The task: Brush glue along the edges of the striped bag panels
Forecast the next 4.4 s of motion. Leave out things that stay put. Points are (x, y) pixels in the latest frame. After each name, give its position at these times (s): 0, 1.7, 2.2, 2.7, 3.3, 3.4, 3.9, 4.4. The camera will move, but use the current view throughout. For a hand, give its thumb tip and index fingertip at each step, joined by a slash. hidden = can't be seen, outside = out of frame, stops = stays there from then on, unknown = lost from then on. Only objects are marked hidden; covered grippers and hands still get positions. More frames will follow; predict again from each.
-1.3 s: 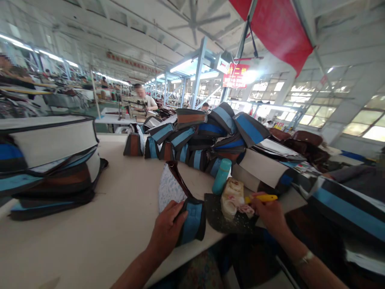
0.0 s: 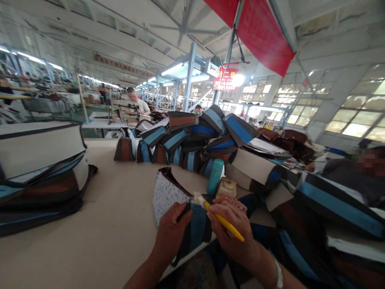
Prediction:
yellow-handled glue brush: (219, 217) (202, 211) (146, 237) (164, 213) (131, 241) (145, 222) (218, 206) (209, 216)
light-blue striped bag with floral lining: (179, 209) (155, 225) (143, 224) (141, 241) (138, 249) (134, 250) (129, 224) (124, 221)
left hand: (191, 211)/(191, 218) (146, 232)/(146, 229) (121, 263)/(116, 241) (128, 236)/(133, 221) (121, 240)/(128, 222) (114, 239)/(123, 224) (80, 213)/(71, 206) (167, 216)/(162, 207)
right hand: (219, 214)/(214, 210) (207, 202)/(206, 209) (164, 220)/(161, 230) (159, 210)/(157, 211) (131, 232)/(120, 237) (144, 221)/(136, 222) (215, 199)/(216, 200) (211, 208)/(214, 216)

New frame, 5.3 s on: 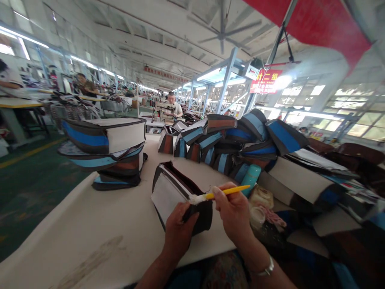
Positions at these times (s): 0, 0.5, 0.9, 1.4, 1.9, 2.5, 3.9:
yellow-handled glue brush: (219, 193) (216, 194) (223, 195) (238, 188) (226, 195) (253, 202) (218, 188)
light-blue striped bag with floral lining: (179, 199) (182, 200) (182, 201) (186, 200) (189, 201) (192, 209) (193, 218)
left hand: (195, 213)/(195, 207) (196, 214)/(196, 205) (194, 212)/(195, 205) (207, 218)/(210, 218) (213, 223)/(215, 224) (198, 212)/(202, 210) (189, 201)/(190, 206)
right hand: (216, 189)/(218, 195) (216, 189)/(218, 196) (227, 188)/(230, 195) (231, 182)/(235, 191) (223, 191)/(230, 201) (254, 192)/(255, 203) (216, 186)/(216, 188)

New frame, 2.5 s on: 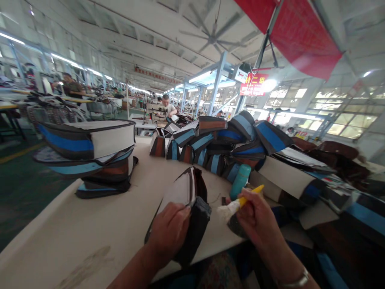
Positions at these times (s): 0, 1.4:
yellow-handled glue brush: (241, 201) (206, 190)
light-blue striped bag with floral lining: (182, 213) (183, 223)
left hand: (188, 216)/(192, 214) (179, 205)/(180, 211)
right hand: (242, 192)/(243, 203) (204, 188)/(204, 190)

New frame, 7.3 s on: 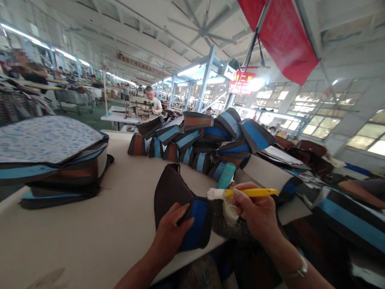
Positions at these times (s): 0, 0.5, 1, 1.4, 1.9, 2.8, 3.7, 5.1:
yellow-handled glue brush: (242, 193) (235, 192) (241, 199) (244, 198) (218, 210) (211, 215) (190, 197) (248, 216)
dark bag with royal-blue stripe: (180, 207) (182, 209) (181, 209) (178, 209) (179, 209) (159, 231) (161, 240) (143, 227)
left hand: (194, 218)/(196, 216) (196, 219)/(198, 221) (195, 218)/(197, 219) (189, 223)/(195, 214) (192, 225)/(197, 219) (118, 238)/(122, 240) (145, 234)/(153, 226) unknown
right hand: (236, 190)/(236, 192) (226, 187)/(227, 191) (232, 195)/(232, 198) (235, 193)/(236, 197) (214, 204)/(215, 208) (211, 206)/(212, 214) (182, 194)/(183, 200) (246, 208)/(247, 214)

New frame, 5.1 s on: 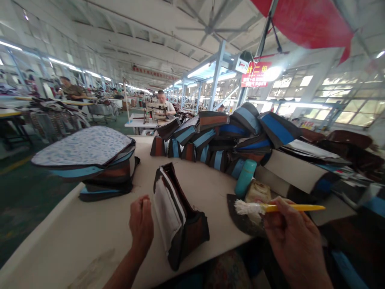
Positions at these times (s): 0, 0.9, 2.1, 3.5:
yellow-handled glue brush: (278, 208) (232, 206) (220, 215) (208, 232)
dark bag with royal-blue stripe: (178, 215) (179, 210) (176, 212) (184, 223)
right hand: (275, 199)/(276, 206) (223, 199)/(224, 207) (215, 211)/(217, 217) (219, 217)/(215, 222)

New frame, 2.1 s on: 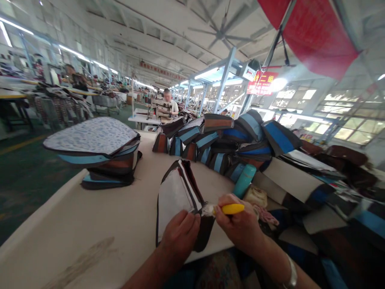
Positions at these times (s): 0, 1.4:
yellow-handled glue brush: (224, 210) (212, 224)
dark bag with royal-blue stripe: (182, 204) (189, 214)
left hand: (199, 225)/(202, 221) (172, 210)/(172, 210)

